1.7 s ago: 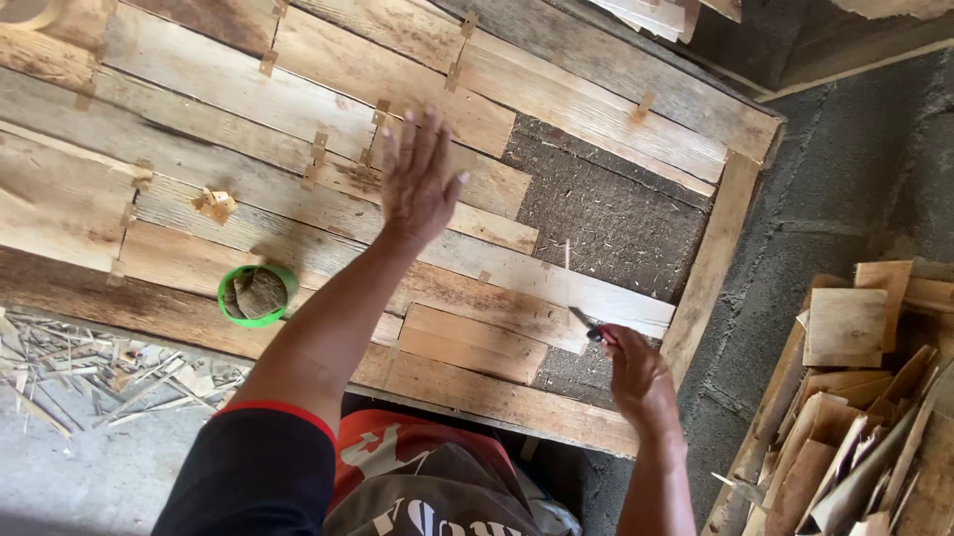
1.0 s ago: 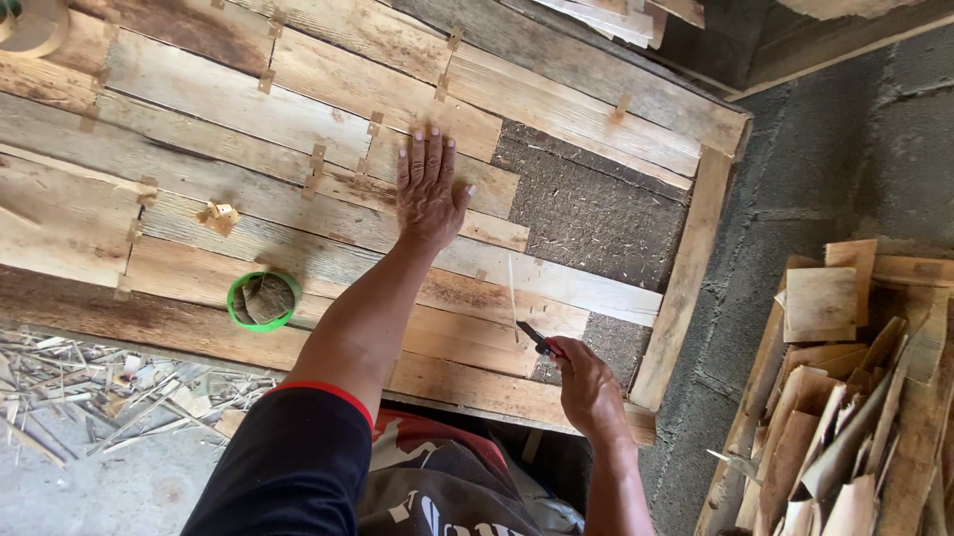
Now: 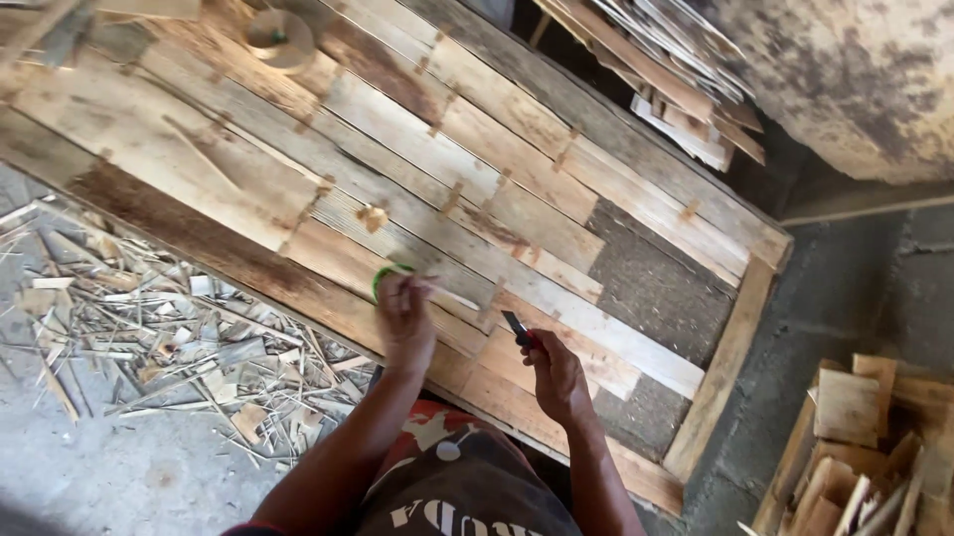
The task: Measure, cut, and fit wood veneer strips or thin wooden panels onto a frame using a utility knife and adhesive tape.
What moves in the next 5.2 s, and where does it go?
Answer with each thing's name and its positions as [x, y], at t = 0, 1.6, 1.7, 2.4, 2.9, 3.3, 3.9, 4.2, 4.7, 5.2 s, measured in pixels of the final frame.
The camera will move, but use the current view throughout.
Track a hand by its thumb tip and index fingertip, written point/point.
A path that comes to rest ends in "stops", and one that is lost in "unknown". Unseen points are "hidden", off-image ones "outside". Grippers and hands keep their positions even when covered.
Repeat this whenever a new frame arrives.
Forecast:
red utility knife: [520, 333] [494, 338] [495, 342] [500, 346] [509, 352] [539, 364] [569, 347] [586, 365] [594, 379] [642, 399]
long pale veneer strip: hidden hidden hidden hidden hidden outside [562, 253] [614, 294] [538, 330] [546, 273]
left hand: [416, 280]/[417, 279] outside outside unknown
right hand: [533, 347]/[525, 334] [482, 347]/[495, 342] [483, 350]/[495, 345] [487, 349]/[499, 349] [494, 355]/[504, 356] [524, 344]/[525, 342] [577, 308]/[608, 289] [580, 336]/[598, 321] [579, 381]/[581, 353] [637, 374]/[653, 361]

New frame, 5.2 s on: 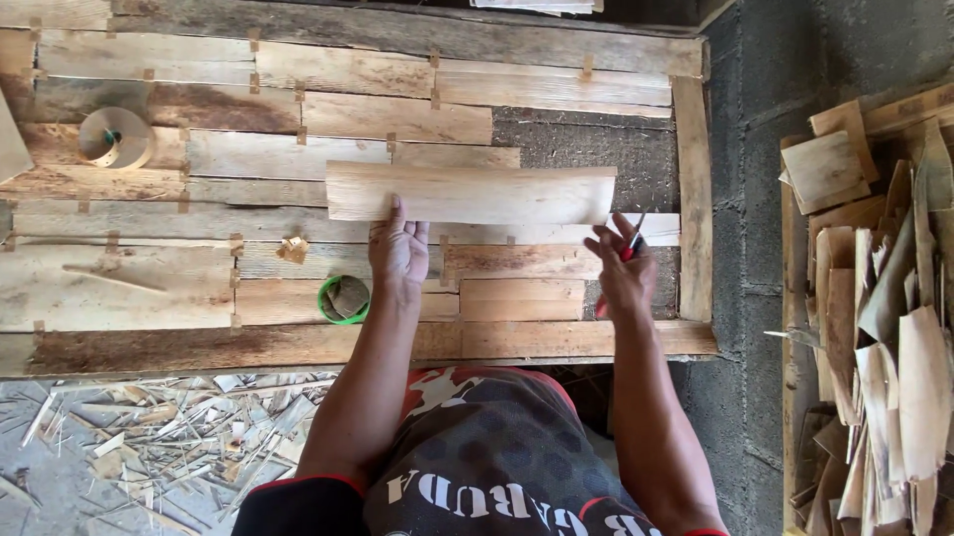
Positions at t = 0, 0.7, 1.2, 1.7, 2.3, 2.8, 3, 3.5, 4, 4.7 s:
red utility knife: [625, 259] [683, 218] [700, 148] [696, 117] [692, 113] [691, 110] [691, 111] [694, 118] [717, 163] [700, 207]
long pale veneer strip: [470, 194] [588, 168] [595, 113] [595, 93] [589, 93] [589, 91] [588, 91] [587, 92] [606, 83] [589, 89]
left hand: [395, 201]/[390, 192] [477, 170]/[470, 166] [491, 113]/[489, 107] [492, 91]/[491, 89] [484, 90]/[486, 90] [486, 90]/[482, 87] [486, 91]/[483, 87] [487, 90]/[483, 87] [584, 87]/[590, 72] [655, 112]/[664, 75]
right hand: [606, 238]/[619, 216] [680, 189]/[699, 184] [686, 127]/[695, 137] [686, 108]/[691, 118] [675, 115]/[686, 117] [677, 107]/[685, 118] [675, 109]/[684, 118] [678, 118]/[687, 122] [704, 152]/[712, 150] [693, 207]/[701, 199]

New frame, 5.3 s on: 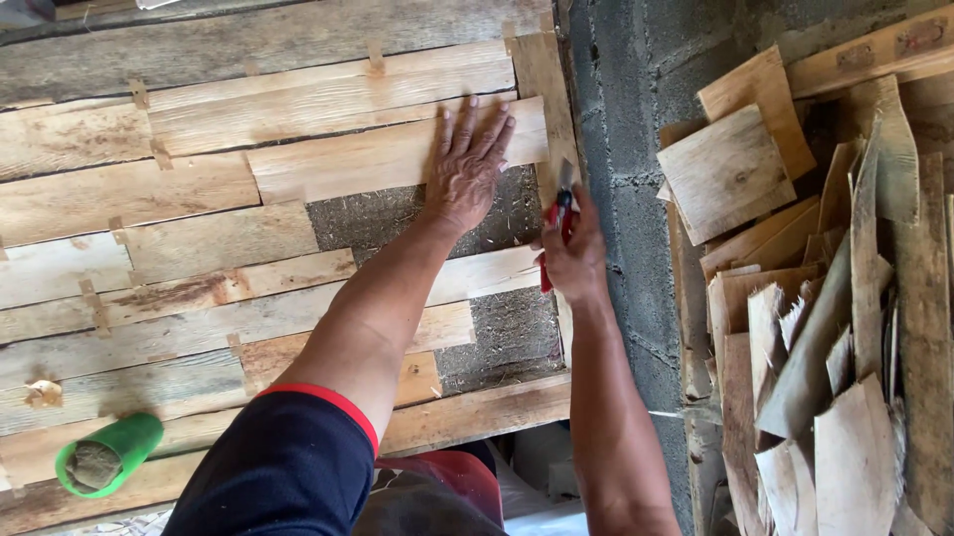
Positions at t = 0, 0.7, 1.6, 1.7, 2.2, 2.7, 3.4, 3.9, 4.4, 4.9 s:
red utility knife: [560, 217] [528, 138] [525, 138] [526, 142] [535, 145] [539, 169] [536, 197] [559, 321] [572, 369] [551, 351]
long pale veneer strip: [396, 156] [393, 153] [390, 153] [390, 153] [387, 151] [387, 152] [387, 155] [396, 164] [406, 187] [412, 237]
left hand: [489, 157]/[513, 113] [500, 164]/[513, 114] [504, 159]/[511, 107] [503, 159]/[510, 109] [504, 152]/[511, 108] [502, 154]/[508, 108] [505, 160]/[511, 112] [500, 187]/[491, 115] [480, 208]/[498, 157] [476, 255]/[491, 210]
right hand: [552, 220]/[572, 191] [544, 165]/[540, 131] [548, 165]/[538, 133] [546, 166]/[538, 138] [557, 159]/[541, 149] [562, 183]/[548, 161] [556, 215]/[546, 191] [559, 332]/[567, 306] [567, 379]/[582, 353] [548, 363]/[563, 337]

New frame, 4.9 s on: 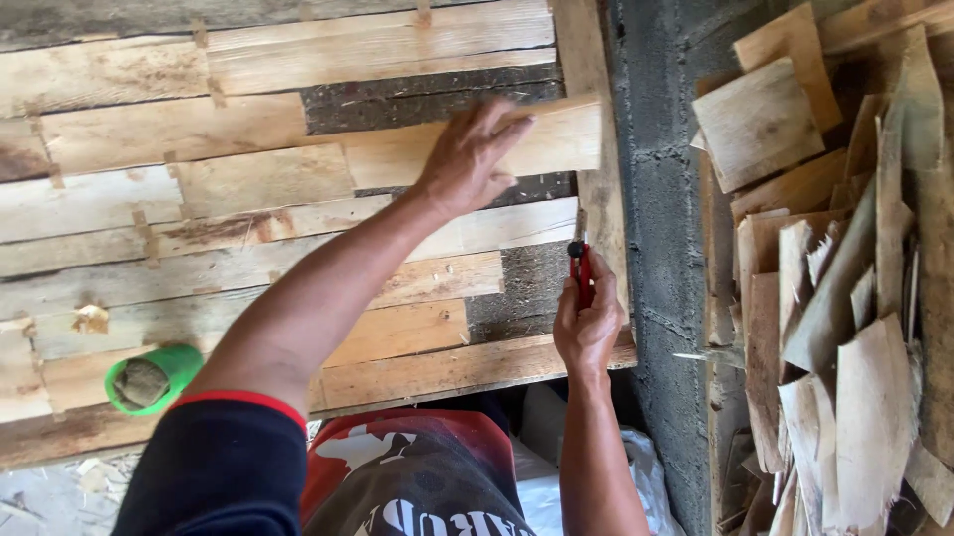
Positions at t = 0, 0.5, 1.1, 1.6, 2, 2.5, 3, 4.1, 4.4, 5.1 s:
red utility knife: [580, 268] [610, 274] [485, 177] [470, 162] [465, 158] [463, 152] [462, 152] [456, 190] [460, 197] [456, 134]
long pale veneer strip: [452, 149] [492, 152] [342, 150] [335, 149] [338, 147] [336, 143] [335, 143] [332, 142] stops
left hand: [512, 174]/[532, 122] [549, 170]/[579, 138] [441, 170]/[462, 132] [451, 165]/[456, 127] [449, 163]/[457, 128] [440, 158]/[458, 124] [453, 162]/[456, 120] [447, 160]/[452, 119] [447, 159]/[452, 117] [440, 150]/[450, 113]
right hand: [576, 280]/[593, 253] [592, 286]/[621, 265] [499, 200]/[493, 167] [485, 185]/[480, 154] [479, 175]/[476, 152] [474, 175]/[474, 151] [476, 163]/[465, 149] [470, 208]/[464, 187] [474, 209]/[469, 191] [470, 156]/[468, 132]

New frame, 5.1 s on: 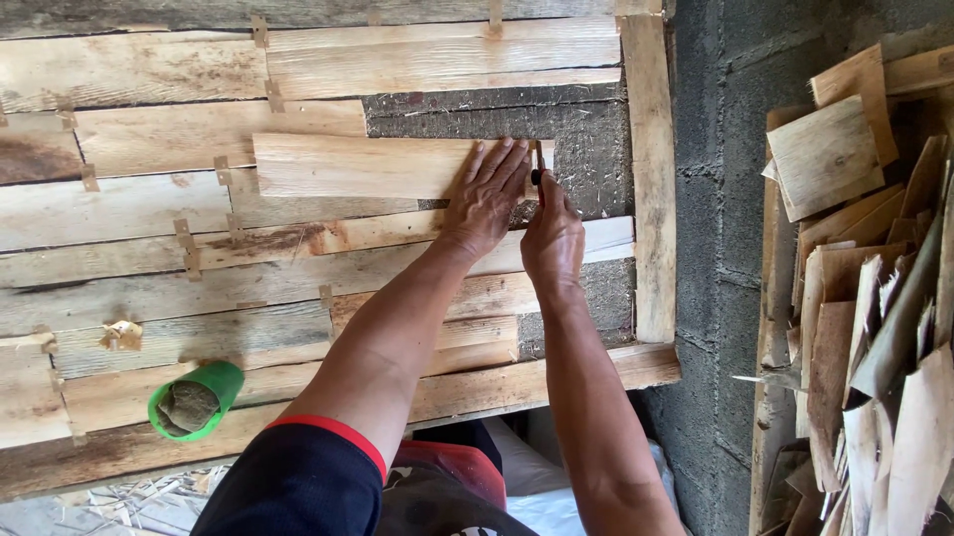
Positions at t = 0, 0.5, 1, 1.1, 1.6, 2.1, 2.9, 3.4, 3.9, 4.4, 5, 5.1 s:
red utility knife: [538, 176] [536, 173] [539, 173] [536, 173] [537, 171] [537, 173] [540, 178] [540, 173] [536, 165] [542, 209] [567, 300] [569, 301]
long pale veneer strip: [402, 167] [402, 167] [405, 168] [404, 168] [404, 159] [403, 158] stops
left hand: [515, 188]/[530, 153] [520, 186]/[530, 152] [517, 188]/[528, 152] [517, 185]/[529, 150] [518, 179]/[527, 142] [505, 174]/[528, 139] [506, 172]/[527, 136] [504, 172]/[531, 139] [507, 172]/[530, 137] [515, 177]/[531, 142] [516, 183]/[530, 141] [517, 186]/[529, 131]
right hand: [551, 199]/[549, 174] [555, 202]/[544, 172] [552, 197]/[544, 168] [553, 197]/[544, 172] [547, 195]/[544, 169] [545, 195]/[548, 173] [551, 193]/[548, 171] [549, 193]/[550, 169] [548, 183]/[546, 161] [554, 227]/[548, 205] [577, 309]/[580, 302] [580, 312]/[583, 303]

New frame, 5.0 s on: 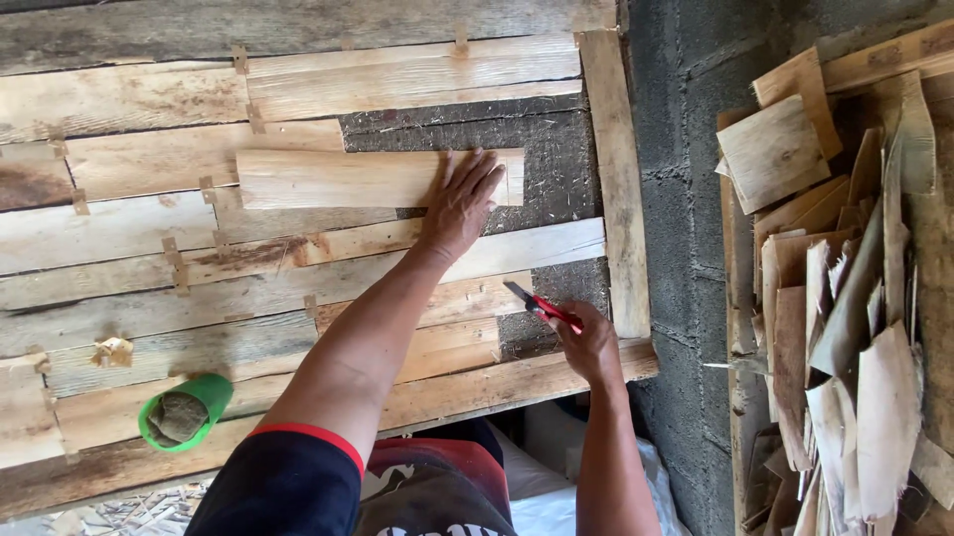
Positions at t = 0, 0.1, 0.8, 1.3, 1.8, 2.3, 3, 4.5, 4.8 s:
red utility knife: [547, 308] [549, 310] [559, 331] stops
long pale veneer strip: [380, 179] [382, 178] [406, 195] [415, 274] [384, 342] [319, 414] [151, 497] [431, 261] [428, 237]
small veneer offcut: hidden hidden hidden hidden [545, 297] [444, 407] outside hidden hidden
left hand: [490, 202]/[500, 162] [491, 205]/[498, 154] [457, 219]/[461, 167] [480, 309]/[489, 258] [451, 374]/[452, 319] [402, 431]/[367, 360] [259, 469]/[171, 412] [297, 263]/[279, 241] [300, 246]/[280, 226]
right hand: [556, 316]/[559, 310] [560, 320]/[562, 311] [593, 274]/[589, 267] [584, 242]/[580, 265] [550, 276]/[537, 287] [485, 315]/[484, 339] [315, 532]/[292, 518] [582, 269]/[569, 245] [559, 271]/[571, 220]

